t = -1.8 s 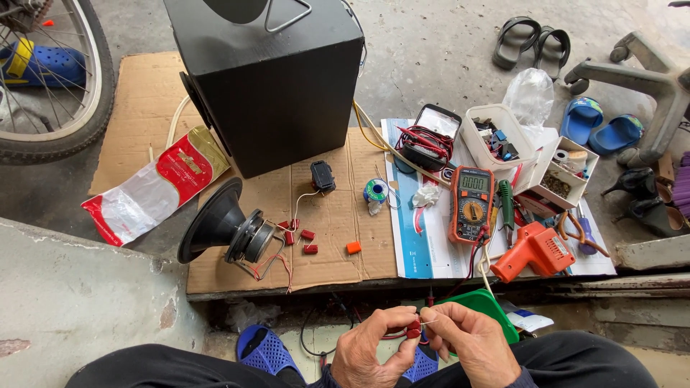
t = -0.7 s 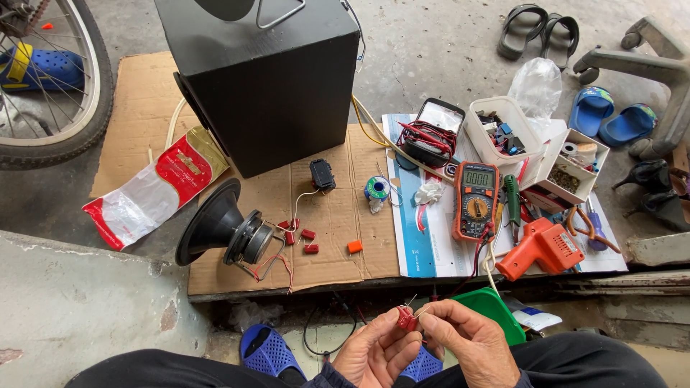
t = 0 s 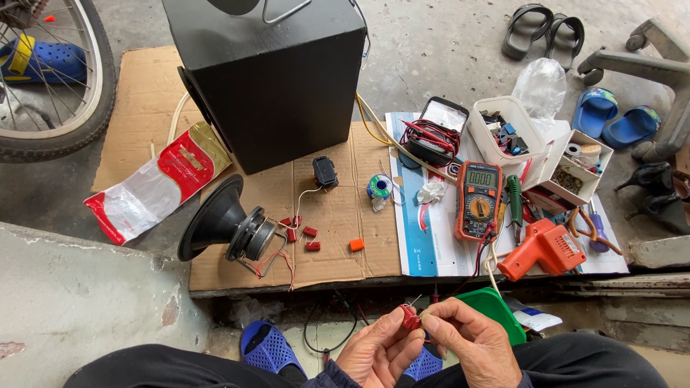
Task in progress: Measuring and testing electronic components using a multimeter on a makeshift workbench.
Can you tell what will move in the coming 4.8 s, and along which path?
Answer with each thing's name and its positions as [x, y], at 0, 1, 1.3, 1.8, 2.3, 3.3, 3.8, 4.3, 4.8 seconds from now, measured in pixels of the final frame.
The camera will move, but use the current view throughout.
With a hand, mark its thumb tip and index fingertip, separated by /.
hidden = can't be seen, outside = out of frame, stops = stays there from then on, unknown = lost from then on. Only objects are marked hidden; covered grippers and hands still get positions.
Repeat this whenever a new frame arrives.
left hand: [391, 314]/[408, 313] [396, 314]/[410, 312] [399, 316]/[408, 307] [407, 318]/[407, 305] [419, 333]/[407, 308] [412, 334]/[407, 305] [415, 336]/[417, 306] [417, 342]/[426, 315] [409, 342]/[414, 305]
right hand: [431, 323]/[426, 321] [433, 322]/[427, 318] [434, 321]/[427, 316] [435, 322]/[429, 314] [436, 321]/[427, 315] [447, 315]/[442, 297] [432, 328]/[428, 324] [442, 334]/[436, 347] [432, 336]/[422, 345]

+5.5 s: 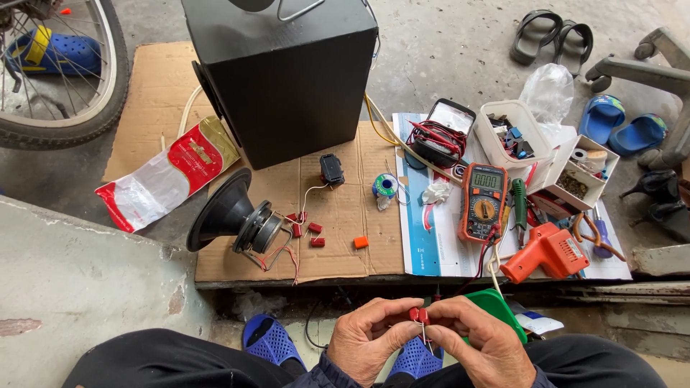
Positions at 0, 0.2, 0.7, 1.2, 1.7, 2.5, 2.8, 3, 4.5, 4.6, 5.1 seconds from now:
pair of red film capacitors: [418, 315] [419, 318] [424, 324] [423, 322] [419, 318] [419, 315] [420, 318] [420, 318] [412, 310] [411, 311] [403, 310]
left hand: [418, 331]/[419, 307] [422, 342]/[417, 308] [419, 340]/[423, 315] [419, 337]/[424, 313] [417, 337]/[420, 310] [417, 335]/[419, 306] [419, 337]/[420, 309] [418, 336]/[421, 312] [414, 327]/[411, 304] [416, 328]/[412, 297] [412, 323]/[401, 298]

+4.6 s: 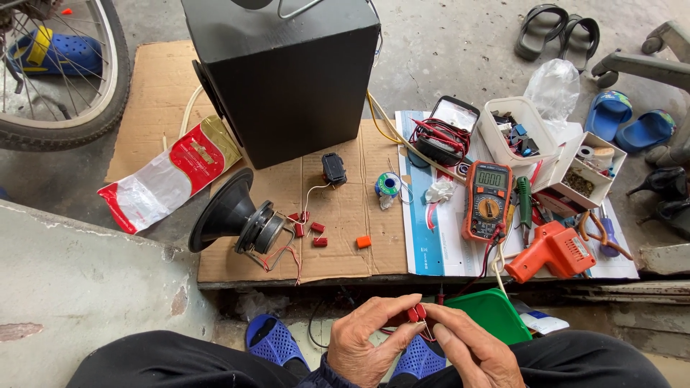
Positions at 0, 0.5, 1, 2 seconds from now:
pair of red film capacitors: [416, 314] [408, 312] [405, 309] [369, 289]
left hand: [421, 331]/[417, 300] [417, 326]/[406, 301] [411, 332]/[403, 303] [367, 308]/[363, 276]
right hand: [440, 336]/[424, 311] [428, 334]/[421, 312] [451, 314]/[442, 293] [386, 304]/[383, 284]

